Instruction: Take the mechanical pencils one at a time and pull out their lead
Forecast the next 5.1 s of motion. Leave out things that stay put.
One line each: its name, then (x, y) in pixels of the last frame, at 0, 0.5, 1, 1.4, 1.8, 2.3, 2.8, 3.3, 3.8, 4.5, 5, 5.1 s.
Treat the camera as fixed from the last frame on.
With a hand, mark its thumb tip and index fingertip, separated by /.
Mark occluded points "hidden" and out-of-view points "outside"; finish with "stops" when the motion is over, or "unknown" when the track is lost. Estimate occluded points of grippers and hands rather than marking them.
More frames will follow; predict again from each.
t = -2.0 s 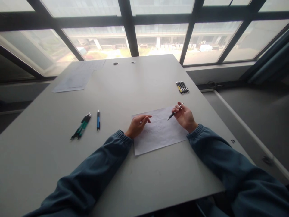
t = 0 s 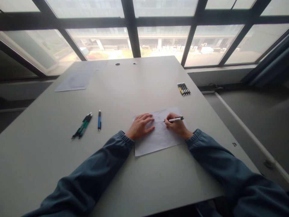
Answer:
white pen with black grip: (174, 120) (174, 119) (173, 120) (179, 116) (167, 121) (163, 116) (162, 117) (158, 114) (156, 114) (155, 118) (176, 95) (177, 95)
left hand: (154, 128)/(155, 121) (154, 128)/(155, 121) (154, 128)/(155, 121) (154, 128)/(155, 120) (153, 124)/(154, 121) (150, 119)/(150, 119) (150, 120)/(150, 119) (146, 116)/(145, 117) (144, 114)/(144, 117) (144, 115)/(145, 115) (142, 115)/(141, 107) (142, 115)/(142, 108)
right hand: (164, 120)/(167, 122) (165, 119)/(168, 122) (164, 120)/(167, 123) (169, 114)/(171, 117) (164, 121)/(161, 121) (176, 108)/(168, 113) (174, 111)/(168, 114) (172, 113)/(170, 113) (167, 115)/(166, 114) (167, 122)/(165, 122) (182, 100)/(181, 102) (182, 100)/(182, 101)

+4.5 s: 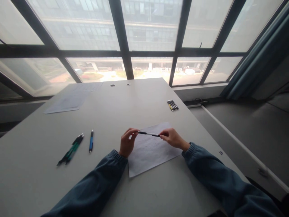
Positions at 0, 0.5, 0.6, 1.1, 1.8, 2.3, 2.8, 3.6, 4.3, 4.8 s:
white pen with black grip: (149, 134) (166, 111) (167, 111) (167, 110) (168, 107) stops
left hand: (138, 132)/(139, 132) (136, 131)/(136, 124) (136, 132)/(137, 125) (134, 132)/(137, 127) (136, 131)/(140, 130) (137, 132)/(141, 132) (137, 132)/(141, 133) (138, 132)/(141, 133) (135, 128)/(138, 131) (121, 129)/(121, 129)
right hand: (160, 136)/(158, 137) (172, 115)/(172, 117) (172, 115)/(172, 116) (171, 116)/(172, 118) (171, 113)/(171, 115) (172, 111)/(171, 113) (172, 111)/(172, 113) (173, 111)/(172, 113) (167, 124)/(167, 126) (167, 126)/(167, 127)

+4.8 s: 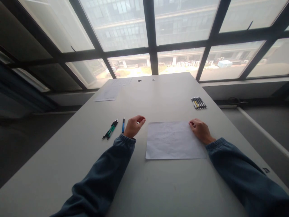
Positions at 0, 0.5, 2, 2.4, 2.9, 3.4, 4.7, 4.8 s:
white pen barrel with black grip and clip: (109, 130) (110, 128) (173, 124) stops
left hand: (145, 120)/(145, 120) (113, 125)/(112, 122) (166, 126)/(163, 125) (163, 126)/(163, 123) (162, 125)/(162, 123) (161, 124)/(162, 122) (161, 124)/(161, 125) (161, 124)/(161, 124)
right hand: (190, 124)/(189, 125) (190, 123)/(191, 125) (183, 124)/(182, 123) (184, 124)/(183, 123) stops

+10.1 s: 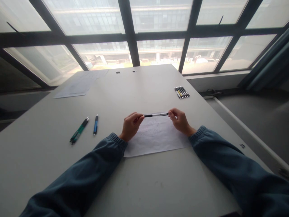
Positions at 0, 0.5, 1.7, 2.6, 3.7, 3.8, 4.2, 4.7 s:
right hand: (169, 112)/(169, 116) (166, 115)/(165, 115) (167, 115)/(166, 115) (167, 115)/(166, 115) (167, 114)/(167, 114) (167, 115)/(167, 113) (166, 115)/(164, 115) (164, 120)/(162, 119)

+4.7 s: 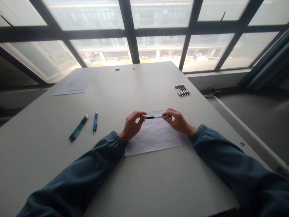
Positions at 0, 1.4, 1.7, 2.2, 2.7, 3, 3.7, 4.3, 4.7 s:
white pen barrel with black grip and clip: (158, 117) (162, 111) (165, 109) (172, 103) (163, 113) stops
thin dark lead refill: hidden (148, 114) (149, 111) (147, 108) (154, 116) (155, 119) (155, 120) (159, 119) (160, 119)
small metal pen tip cone: hidden (144, 114) (142, 112) (139, 111) (146, 116) (148, 119) (148, 119) (147, 122) (145, 122)
left hand: (145, 117)/(146, 115) (145, 116)/(146, 116) (142, 113)/(143, 114) (139, 111)/(140, 112) (147, 118)/(148, 117) (148, 120)/(149, 119) (149, 120)/(150, 119) (148, 122)/(150, 121) (145, 116)/(147, 117)
right hand: (164, 118)/(162, 117) (169, 112)/(167, 112) (172, 109)/(170, 108) (178, 105)/(176, 104) (168, 113)/(166, 113) (166, 112)/(164, 111) (162, 120)/(161, 121) (165, 118)/(164, 121) (171, 107)/(170, 111)

